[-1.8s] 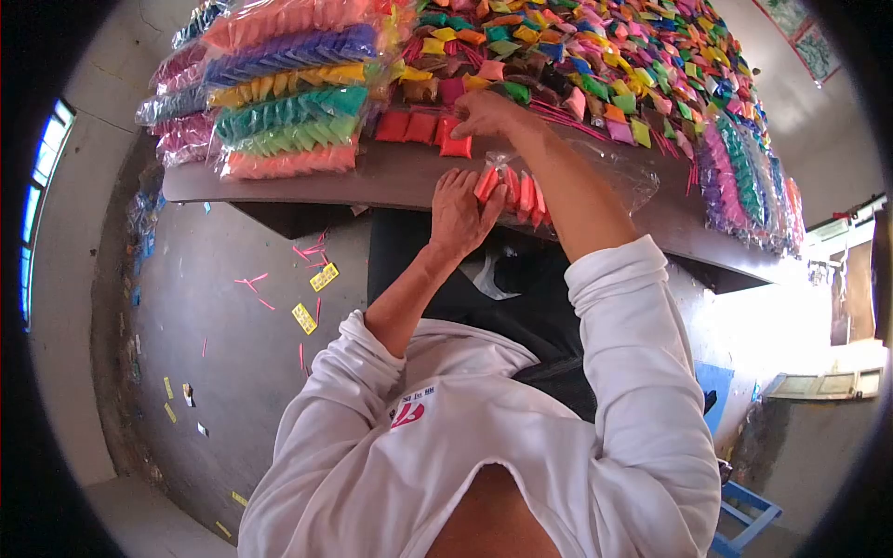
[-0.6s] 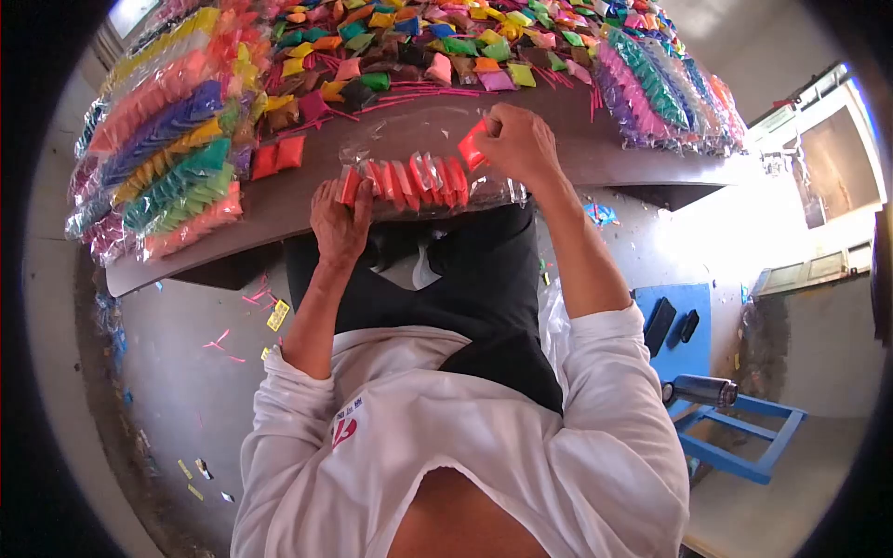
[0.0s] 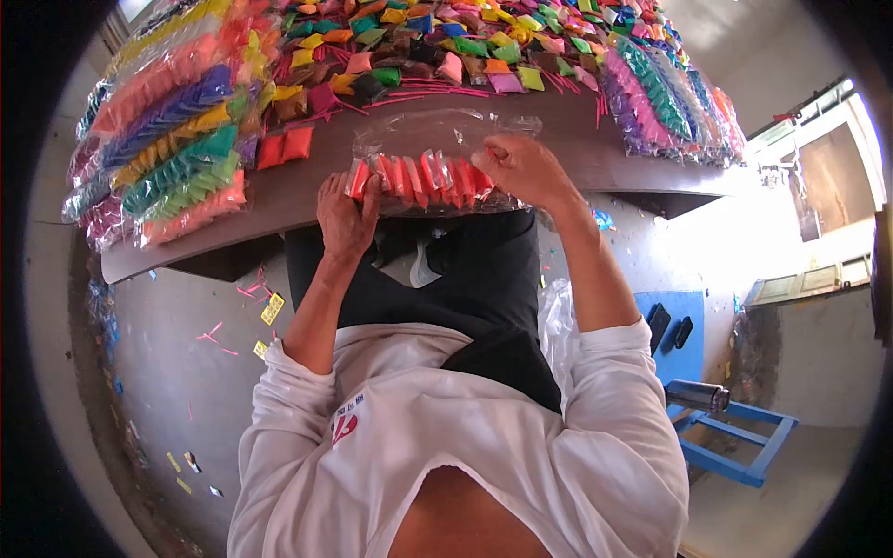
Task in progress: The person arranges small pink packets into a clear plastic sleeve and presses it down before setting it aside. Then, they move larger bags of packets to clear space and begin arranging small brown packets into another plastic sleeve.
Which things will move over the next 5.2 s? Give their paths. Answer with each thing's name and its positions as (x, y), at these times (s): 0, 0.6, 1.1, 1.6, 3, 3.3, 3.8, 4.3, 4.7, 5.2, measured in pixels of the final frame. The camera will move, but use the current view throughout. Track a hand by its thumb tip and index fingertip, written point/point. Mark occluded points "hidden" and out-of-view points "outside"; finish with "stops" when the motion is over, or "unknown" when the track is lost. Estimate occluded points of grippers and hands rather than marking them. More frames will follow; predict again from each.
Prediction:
clear plastic sleeve of pink packets: (430, 176) (434, 176) (437, 177) (437, 177) (406, 116) (403, 123) (405, 123) (413, 135) (421, 124) (417, 127)
small pink packet: (483, 179) (487, 178) (497, 181) (495, 175) (461, 116) (456, 120) (452, 113) (466, 129) stops
small pink packet: (297, 144) (297, 144) (297, 144) (297, 144) (297, 144) (297, 144) (302, 128) (309, 107) (317, 83) (482, 107)
left hand: (376, 180)/(364, 176) (375, 178)/(364, 175) (376, 179)/(362, 172) (376, 180)/(363, 173) (351, 126)/(352, 139) (353, 128)/(351, 137) (362, 141)/(357, 126) (350, 164)/(347, 146) (355, 129)/(352, 134) (355, 129)/(353, 138)
right hand: (478, 160)/(489, 148) (482, 165)/(490, 156) (495, 165)/(497, 173) (515, 128)/(526, 136) (506, 60)/(513, 56) (466, 109)/(469, 110) (274, 130)/(280, 122) (283, 139)/(285, 134) (321, 97)/(323, 70) (480, 90)/(491, 85)

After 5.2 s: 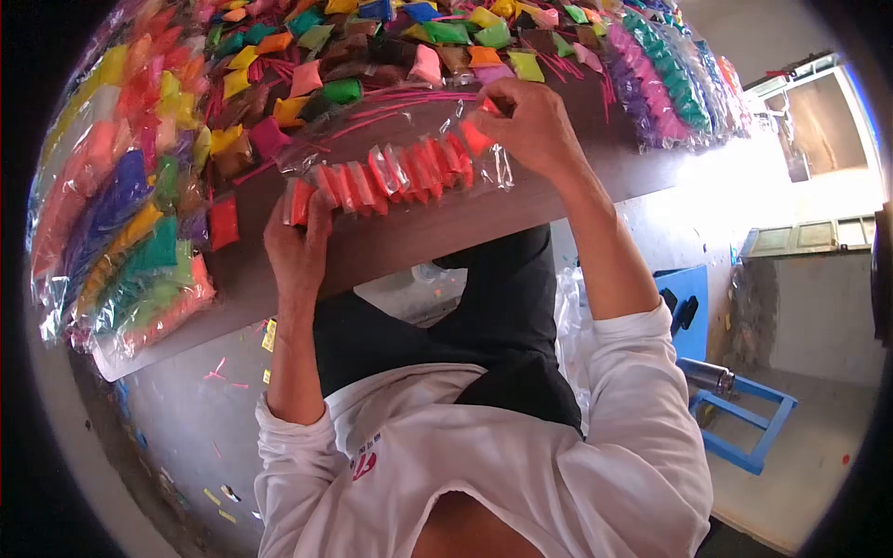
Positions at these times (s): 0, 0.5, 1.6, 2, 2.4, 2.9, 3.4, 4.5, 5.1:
small pink packet: (479, 131) (485, 163) (481, 165) (490, 157) (486, 162) (484, 176) hidden hidden hidden
small pink packet: (223, 222) (223, 222) (223, 222) (215, 230) (205, 240) (459, 148) (464, 164) (465, 174) (462, 176)
left hand: (318, 194)/(317, 199) (318, 194)/(316, 201) (319, 200)/(315, 200) (343, 218)/(330, 188) (327, 209)/(311, 194) (323, 194)/(321, 205) (321, 195)/(317, 210) stops
right hand: (475, 114)/(488, 100) (479, 143)/(492, 142) (373, 114)/(379, 102) (214, 222)/(213, 210) (217, 252)/(214, 230) (465, 137)/(475, 114) (460, 146)/(472, 134) (453, 137)/(465, 134) (443, 213)/(441, 134)

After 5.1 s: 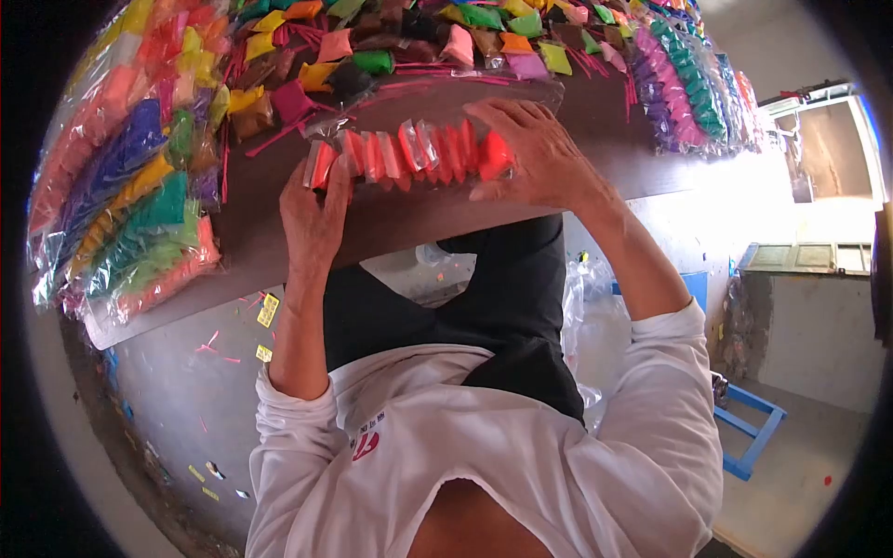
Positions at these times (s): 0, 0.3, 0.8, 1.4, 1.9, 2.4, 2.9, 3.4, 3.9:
clear plastic sleeve of pink packets: (419, 149) (419, 152) (414, 157) (427, 157) (429, 163) (426, 160) (437, 152) (440, 143) (431, 148)
small pink packet: (494, 155) (495, 156) (496, 160) (526, 147) hidden hidden hidden hidden hidden
left hand: (342, 157)/(341, 167) (341, 158)/(340, 167) (341, 160)/(340, 163) (342, 156)/(339, 174) (342, 158)/(337, 168) (342, 159)/(338, 168) (337, 124)/(333, 146) (347, 115)/(340, 147) (348, 117)/(338, 139)
right hand: (473, 189)/(478, 111) (478, 192)/(473, 111) (474, 185)/(472, 114) (508, 178)/(515, 125) (498, 215)/(502, 153) (468, 183)/(463, 137) (469, 140)/(464, 132) (464, 151)/(453, 104) (398, 167)/(382, 102)

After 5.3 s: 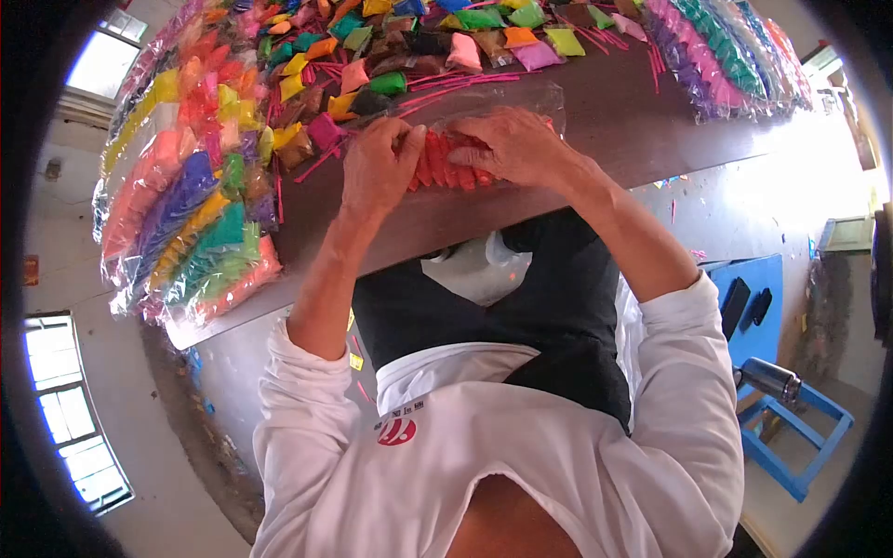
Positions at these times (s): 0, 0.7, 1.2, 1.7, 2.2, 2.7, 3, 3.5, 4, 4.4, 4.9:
clear plastic sleeve of pink packets: (467, 156) (460, 160) (466, 166) (474, 169) (471, 168) (461, 171) (461, 172) stops
left hand: (421, 132)/(408, 141) (446, 119)/(431, 130) (451, 139)/(439, 142) (476, 140)/(450, 148) (476, 142)/(453, 153) (468, 143)/(450, 155) (466, 136)/(449, 153) (460, 155)/(440, 162) (467, 155)/(452, 156) (430, 118)/(416, 138) (431, 172)/(418, 154)
right hand: (452, 157)/(460, 134) (457, 158)/(457, 142) (517, 85)/(515, 84) (509, 138)/(518, 126) (519, 140)/(517, 128) (481, 184)/(476, 132) (491, 178)/(498, 156) (489, 162)/(492, 156) (484, 151)/(470, 137) (487, 159)/(478, 150) (489, 153)/(482, 150)

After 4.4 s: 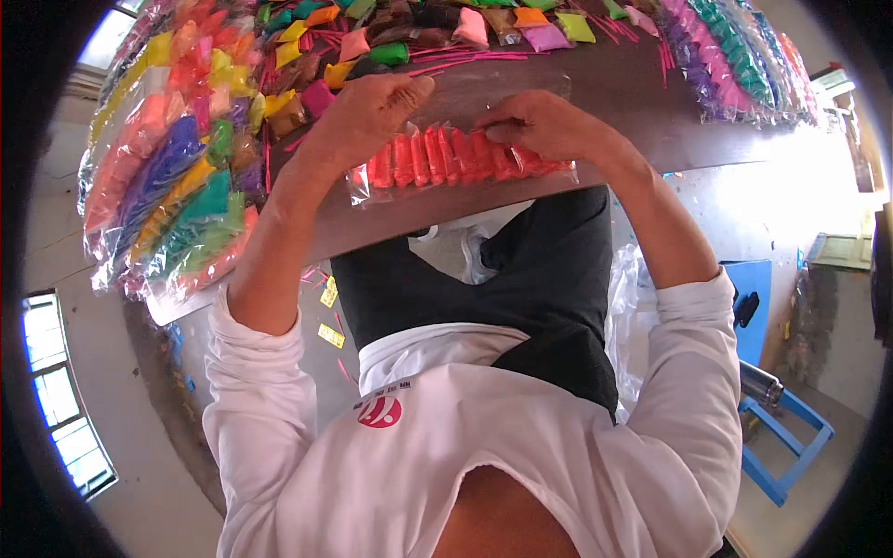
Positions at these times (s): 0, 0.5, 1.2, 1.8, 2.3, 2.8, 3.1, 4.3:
left hand: (435, 87)/(417, 108) (431, 145)/(417, 126) (423, 145)/(412, 134) (429, 148)/(420, 148) (425, 151)/(420, 153) (426, 161)/(426, 148) (425, 145)/(422, 141) (425, 152)/(424, 144)
right hand: (490, 136)/(480, 126) (492, 130)/(484, 127) (494, 130)/(488, 124) (496, 124)/(497, 114) (467, 153)/(476, 135) (481, 88)/(484, 82) (554, 84)/(557, 65) (433, 100)/(435, 92)

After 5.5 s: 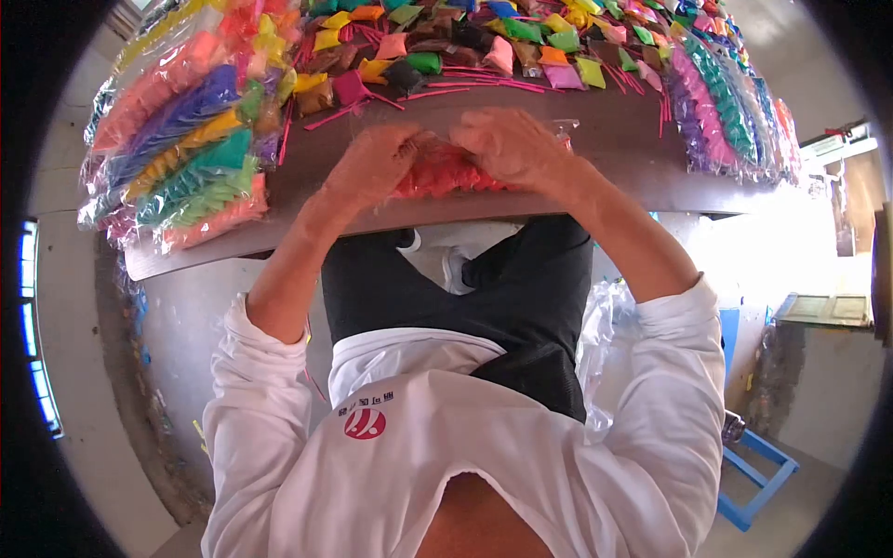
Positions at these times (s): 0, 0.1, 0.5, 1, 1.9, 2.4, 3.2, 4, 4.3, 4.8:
clear plastic sleeve of pink packets: (472, 166) (472, 165) (472, 169) (475, 170) (476, 168) (472, 174) (473, 179) (470, 180) (464, 187) (468, 192)
left hand: (428, 142)/(422, 139) (407, 125)/(399, 129) (340, 113)/(352, 147) (346, 109)/(350, 166) (362, 139)/(358, 176) (364, 168)/(358, 185) (362, 191)/(353, 210) (368, 194)/(360, 207) stops
right hand: (471, 150)/(468, 144) (471, 150)/(468, 146) (470, 156)/(464, 153) (475, 161)/(453, 156) (476, 165)/(469, 161) (489, 166)/(490, 159) (554, 129)/(560, 136) (559, 141)/(569, 134) (547, 167)/(544, 150) (468, 224)/(476, 175)

